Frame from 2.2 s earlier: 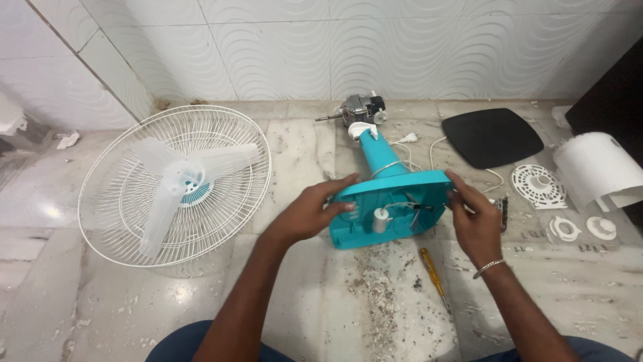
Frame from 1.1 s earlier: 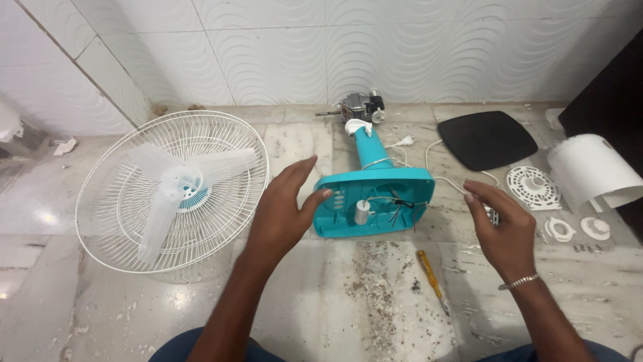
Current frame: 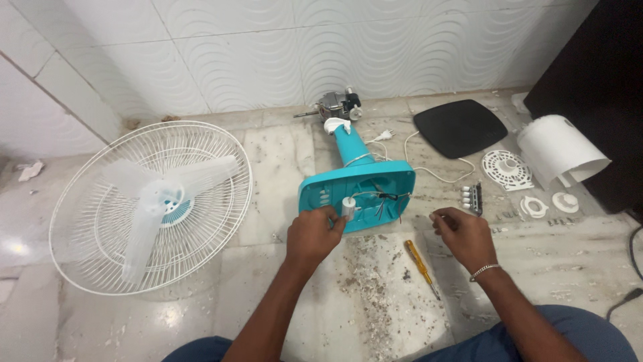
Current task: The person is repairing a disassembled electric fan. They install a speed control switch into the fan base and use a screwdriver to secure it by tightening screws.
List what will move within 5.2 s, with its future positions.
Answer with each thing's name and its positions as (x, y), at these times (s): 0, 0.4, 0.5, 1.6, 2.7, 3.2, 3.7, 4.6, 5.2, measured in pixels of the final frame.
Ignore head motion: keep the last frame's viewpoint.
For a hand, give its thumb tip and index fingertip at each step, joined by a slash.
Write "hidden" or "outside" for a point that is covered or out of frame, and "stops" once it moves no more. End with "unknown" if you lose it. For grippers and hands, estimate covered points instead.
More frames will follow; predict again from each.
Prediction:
black speed switch with white buttons: (473, 198) (473, 198) (473, 198) (473, 187) (449, 180) (445, 184) (442, 192) (409, 205) (349, 208)
left hand: (346, 219)/(336, 223) (349, 213)/(347, 199) (341, 217)/(348, 198) (292, 189)/(287, 181) (280, 176)/(294, 174) (292, 173)/(294, 184) (308, 190)/(305, 173) (310, 188)/(307, 173) (315, 207)/(309, 177)
right hand: (435, 219)/(435, 216) (504, 181)/(509, 179) (511, 181)/(516, 180) (468, 195)/(485, 194) (465, 179)/(454, 180) (452, 189)/(440, 173) (440, 200)/(429, 179) (421, 204)/(405, 202) (345, 227)/(352, 202)

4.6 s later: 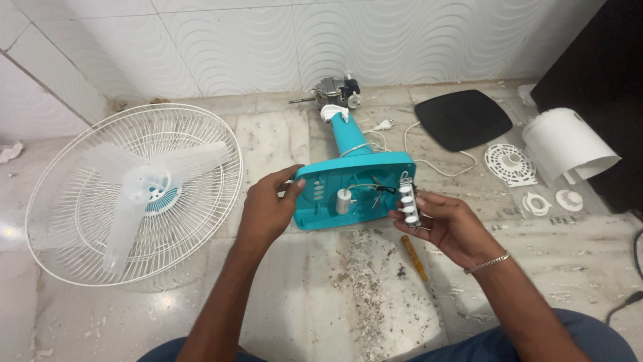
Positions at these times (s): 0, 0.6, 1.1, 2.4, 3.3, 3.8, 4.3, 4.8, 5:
black speed switch with white buttons: (409, 202) (344, 204) (330, 205) (322, 196) stops
left hand: (302, 182)/(299, 165) (308, 202)/(302, 169) (315, 214)/(304, 173) (320, 209)/(306, 182) (321, 199)/(302, 184) stops
right hand: (421, 201)/(404, 197) (339, 224)/(348, 197) (323, 221)/(341, 205) (321, 202)/(328, 191) (326, 198)/(331, 185) (405, 198)/(403, 176) (421, 269)/(396, 252) (393, 281)/(368, 276) (392, 273)/(366, 271)

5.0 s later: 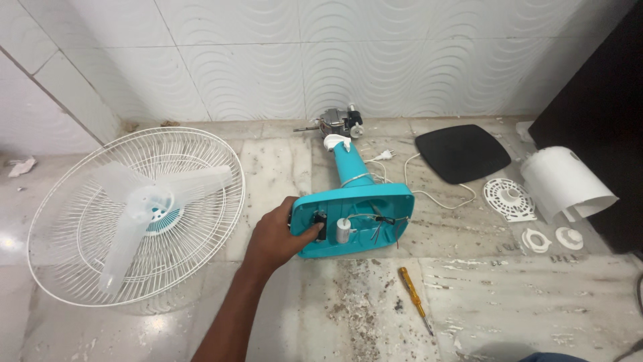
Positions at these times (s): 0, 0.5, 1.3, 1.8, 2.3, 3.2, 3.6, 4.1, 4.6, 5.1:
left hand: (320, 228)/(305, 208) (314, 229)/(299, 211) (319, 230)/(301, 193) (320, 229)/(303, 201) (322, 231)/(307, 209) (323, 225)/(306, 202) (325, 219)/(308, 190) (333, 222)/(314, 193) stops
right hand: (388, 311)/(363, 308) (418, 274)/(394, 283) (472, 222)/(462, 226) (418, 229)/(419, 224) (450, 220)/(452, 214) (555, 235)/(553, 240) (514, 267)/(511, 257) (500, 263)/(503, 256) (500, 257)/(506, 251) (478, 238)/(476, 234)

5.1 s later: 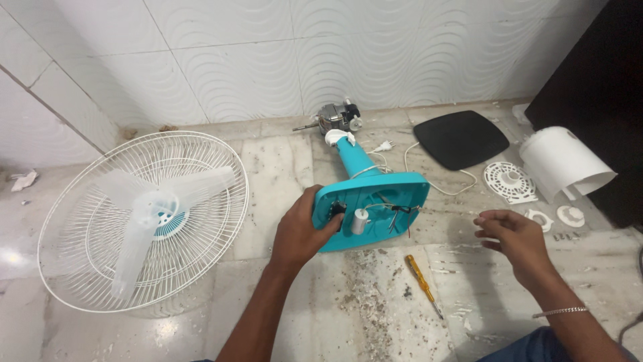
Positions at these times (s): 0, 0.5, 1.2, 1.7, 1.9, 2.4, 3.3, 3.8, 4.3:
small metal screw: (476, 217) (468, 219) (381, 200) (374, 211) (369, 213) (362, 210) (349, 210) hidden hidden
left hand: (342, 217)/(322, 189) (341, 218)/(324, 188) (343, 219)/(328, 192) (345, 221)/(332, 194) stops
right hand: (484, 222)/(481, 218) (472, 223)/(470, 218) (389, 207)/(386, 200) (377, 219)/(377, 208) (377, 215)/(375, 206) (364, 216)/(365, 208) (354, 217)/(356, 208) stops

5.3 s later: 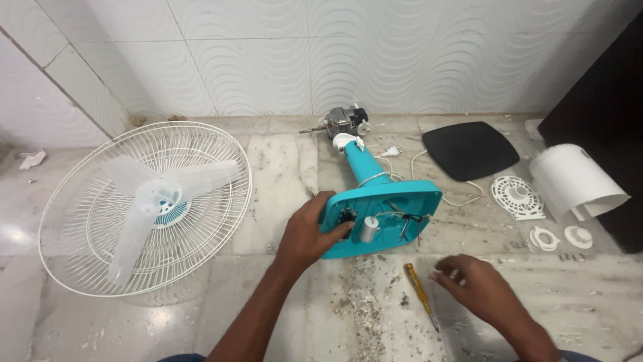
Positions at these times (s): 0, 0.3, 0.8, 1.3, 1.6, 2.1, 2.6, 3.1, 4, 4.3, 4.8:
yellow screwdriver: (421, 294) (421, 294) (420, 291) (480, 239) (508, 228) (472, 234) (411, 235) (397, 255) (384, 255) (382, 252) (400, 254)
left hand: (352, 226)/(339, 200) (352, 226)/(340, 196) (351, 226)/(338, 198) (353, 226)/(340, 199) (353, 225)/(340, 199) (354, 224)/(341, 199) (354, 225)/(340, 197) (352, 221)/(331, 187) (354, 225)/(337, 195) stops
right hand: (435, 277)/(441, 270) (414, 267)/(425, 265) (408, 276)/(419, 273) (476, 235)/(490, 225) (521, 221)/(511, 218) (475, 225)/(467, 218) (397, 229)/(402, 216) (389, 251)/(394, 238) (379, 251)/(383, 237) (379, 243)/(385, 243) (395, 245)/(395, 244)

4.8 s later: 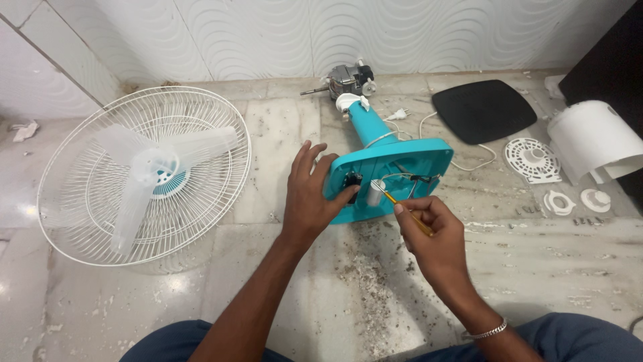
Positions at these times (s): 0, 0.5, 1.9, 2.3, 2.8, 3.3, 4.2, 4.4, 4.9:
yellow screwdriver: (406, 211) (393, 206) (406, 201) (390, 209) (387, 207) (385, 207) (406, 198) (409, 212) (386, 207)
right hand: (399, 210)/(398, 209) (388, 215)/(392, 200) (407, 204)/(408, 200) (384, 213)/(392, 202) (381, 213)/(388, 199) (379, 212)/(385, 199) (413, 204)/(412, 203) (397, 210)/(403, 196) (379, 212)/(385, 197)

